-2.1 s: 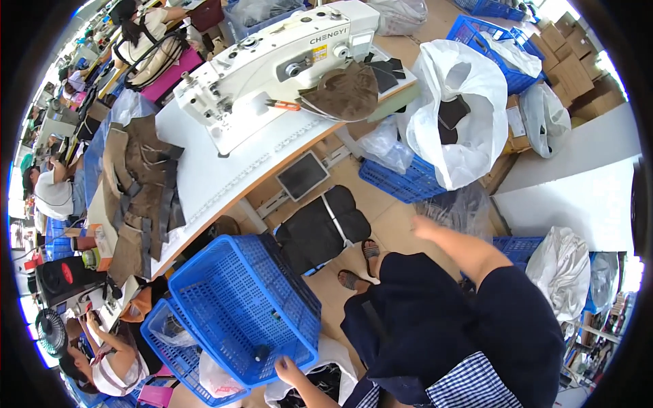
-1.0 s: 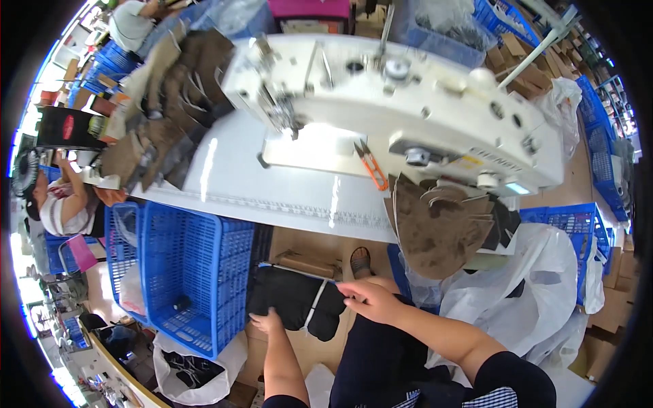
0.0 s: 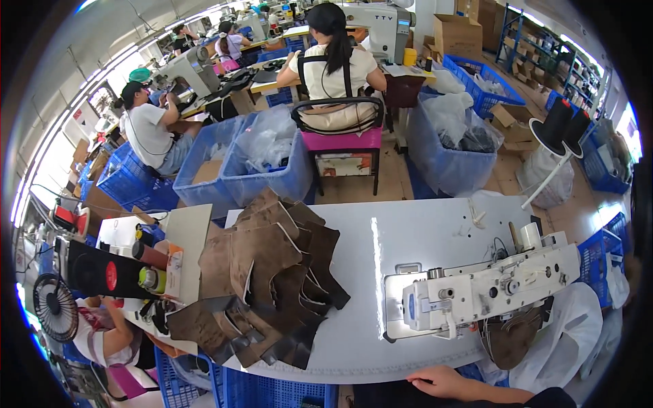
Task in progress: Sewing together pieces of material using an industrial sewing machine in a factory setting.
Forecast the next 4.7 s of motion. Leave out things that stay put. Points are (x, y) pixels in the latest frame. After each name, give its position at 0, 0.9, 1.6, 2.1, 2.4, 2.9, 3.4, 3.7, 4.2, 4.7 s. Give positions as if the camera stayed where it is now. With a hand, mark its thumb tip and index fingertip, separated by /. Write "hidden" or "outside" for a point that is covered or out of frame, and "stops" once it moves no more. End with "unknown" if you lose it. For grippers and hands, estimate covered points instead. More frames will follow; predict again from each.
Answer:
large brown suede panel: (260, 240) (260, 240) (260, 240) (260, 240) (250, 244) (172, 225) (305, 322) (309, 322) (318, 323) (321, 317)
rounded brown suede toe piece: (510, 339) (510, 339) (510, 339) (510, 339) (510, 339) (510, 339) (510, 339) (516, 337) (429, 354) (415, 358)
left hand: (307, 357)/(305, 359) outside (335, 353)/(327, 350) (338, 384)/(343, 380) (268, 278)/(246, 263) (171, 229)/(174, 232) (344, 348)/(358, 332) (358, 349)/(371, 332) (374, 347)/(390, 327) (383, 332)/(402, 317)
right hand: (416, 383)/(409, 377) (443, 377)/(436, 382) (440, 362)/(433, 369) (446, 373)/(443, 372) (419, 366)/(416, 363) (411, 367)/(410, 364) (478, 363)/(490, 354) (496, 358)/(504, 350) (433, 377)/(437, 369) (412, 340)/(418, 324)

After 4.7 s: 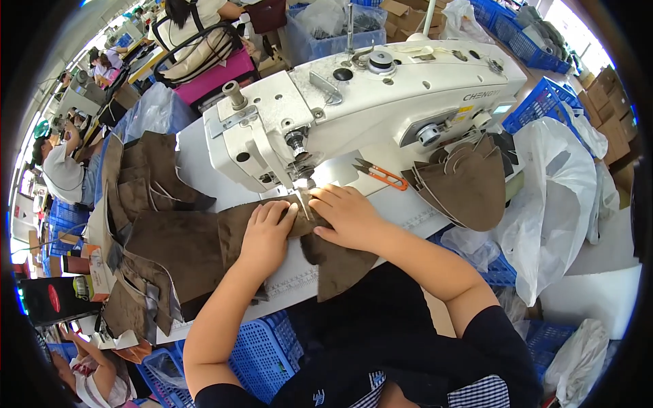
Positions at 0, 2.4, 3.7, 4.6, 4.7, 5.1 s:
large brown suede panel: (204, 245) (194, 230) (193, 225) stops
rounded brown suede toe piece: (339, 255) (332, 253) (328, 246) (321, 228) stops
left hand: (278, 234)/(292, 205) (276, 231)/(289, 205) (279, 225)/(294, 208) (275, 219)/(286, 205) (272, 217)/(282, 205) (270, 214)/(281, 202)
right hand: (321, 231)/(315, 205) (316, 229)/(309, 204) (312, 223)/(301, 201) (318, 219)/(309, 202) stops

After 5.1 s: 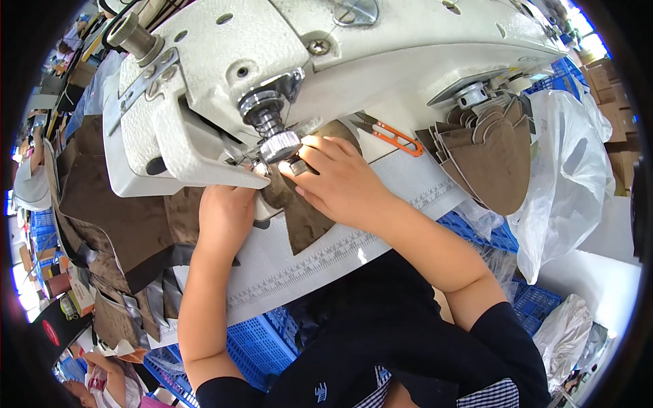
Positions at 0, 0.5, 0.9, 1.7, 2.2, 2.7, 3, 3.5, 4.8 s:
large brown suede panel: (148, 220) (151, 224) (137, 223) (190, 219) (177, 204) (182, 216) (193, 220) (189, 221) (191, 216)
rounded brown suede toe piece: (308, 207) (310, 205) (301, 202) (319, 169) (322, 168) (291, 181) (288, 175) (310, 160) (295, 188)
left hand: (244, 192)/(256, 174) (248, 192)/(259, 177) (248, 196)/(257, 180) (276, 291)/(247, 265) (229, 199)/(235, 174) (246, 217)/(249, 205) (272, 218)/(277, 197) (262, 219)/(271, 192) (264, 212)/(269, 184)
right hand: (303, 191)/(290, 172) (304, 193)/(291, 174) (300, 193)/(282, 173) (255, 238)/(241, 228) (317, 233)/(306, 204) (304, 188)/(293, 167) (305, 178)/(295, 163) (353, 144)/(366, 109) (310, 193)/(306, 184)

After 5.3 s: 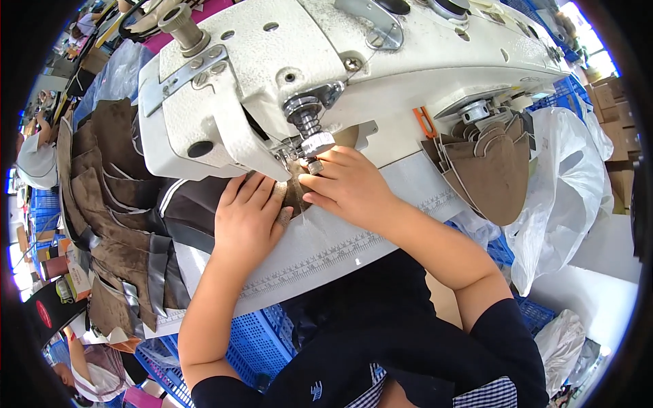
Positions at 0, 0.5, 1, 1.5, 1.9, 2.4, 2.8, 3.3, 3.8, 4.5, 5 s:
large brown suede panel: (200, 209) (200, 211) (190, 210) (189, 210) (187, 209) (194, 209) (192, 203) (185, 195) (183, 196) (178, 186) (151, 123)
rounded brown suede toe piece: (302, 189) (300, 187) (297, 190) (298, 191) (296, 191) (297, 188) (306, 178) hidden hidden hidden (188, 64)
left hand: (287, 211)/(280, 187) (286, 210)/(281, 183) (276, 192)/(269, 173) (278, 194)/(271, 175) (277, 198)/(270, 177) (280, 199)/(282, 183) (273, 193)/(275, 178) (264, 174)/(265, 167) (259, 177)/(264, 165) (258, 183)/(260, 171) (175, 100)/(180, 96)
right hand: (310, 198)/(307, 180) (308, 199)/(308, 182) (302, 185)/(300, 167) (306, 185)/(301, 169) (308, 187)/(302, 177) (310, 184)/(299, 175) (312, 174)/(301, 162) (311, 166)/(302, 159) (309, 167)/(302, 161) (311, 164)/(304, 156) (318, 163)/(322, 156)

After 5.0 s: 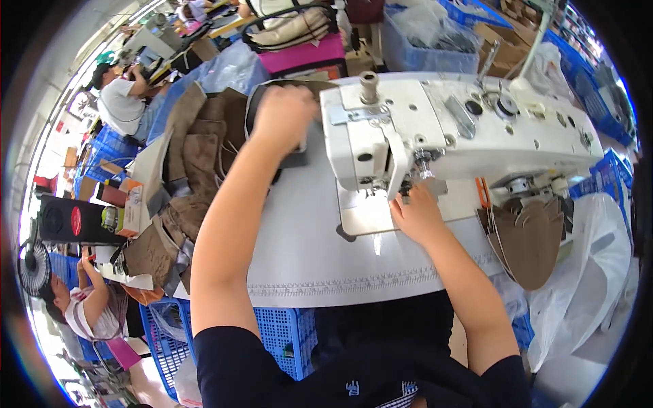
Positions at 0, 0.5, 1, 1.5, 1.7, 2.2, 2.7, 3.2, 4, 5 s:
large brown suede panel: (278, 124) (217, 350) (267, 331) stops
rounded brown suede toe piece: (318, 92) (203, 299) hidden hidden hidden hidden hidden hidden hidden hidden
large brown suede panel: (179, 138) (179, 138) (196, 112) (121, 135) (186, 165) (267, 226) (274, 214) (270, 207) (271, 204) (271, 200)
rounded brown suede toe piece: (530, 250) (530, 250) (530, 250) (537, 238) (529, 231) (420, 260) (401, 271) (399, 264) (398, 262) (396, 259)
left hand: (301, 115)/(305, 114) (183, 341)/(182, 341) (199, 137)/(188, 118) (101, 132)/(99, 137) (185, 203)/(190, 164) (345, 252)/(364, 230) (353, 242)/(365, 222) (350, 236)/(363, 213) (350, 232)/(363, 209) (348, 225)/(369, 215)
right hand: (395, 206)/(400, 201) (391, 202)/(402, 201) (403, 201)/(403, 193) (505, 251)/(516, 244) (496, 263)/(508, 255) (411, 242)/(423, 223) (385, 246)/(385, 216) (382, 236)/(382, 206) (380, 232)/(380, 203) (385, 236)/(385, 210)

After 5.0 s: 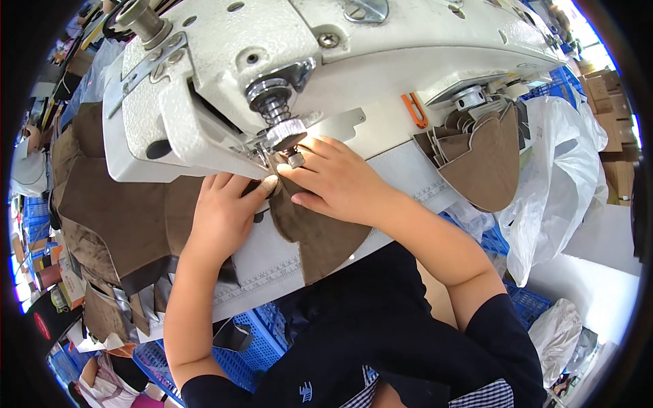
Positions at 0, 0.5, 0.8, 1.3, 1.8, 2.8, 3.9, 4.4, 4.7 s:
large brown suede panel: (153, 217) (148, 214) (146, 210) (143, 210) (142, 210) (159, 179) (157, 206) (149, 196) (182, 205)
rounded brown suede toe piece: (321, 226) (312, 212) (307, 205) (305, 201) (305, 200) (299, 196) (314, 170) (283, 178) (283, 169)
left hand: (250, 204)/(271, 183) (243, 197)/(260, 177) (240, 183)/(252, 168) (237, 185)/(248, 170) (234, 184)/(247, 166) (129, 153)/(131, 131) (220, 199)/(226, 176) (216, 194)/(220, 179) (253, 226)/(257, 200)
right hand: (300, 200)/(287, 171) (293, 189)/(285, 172) (293, 185)/(292, 166) (289, 181)/(285, 162) (289, 181)/(283, 160) (299, 174)/(290, 154) (314, 238)/(301, 212) (302, 184)/(295, 167) (298, 165)/(300, 161)

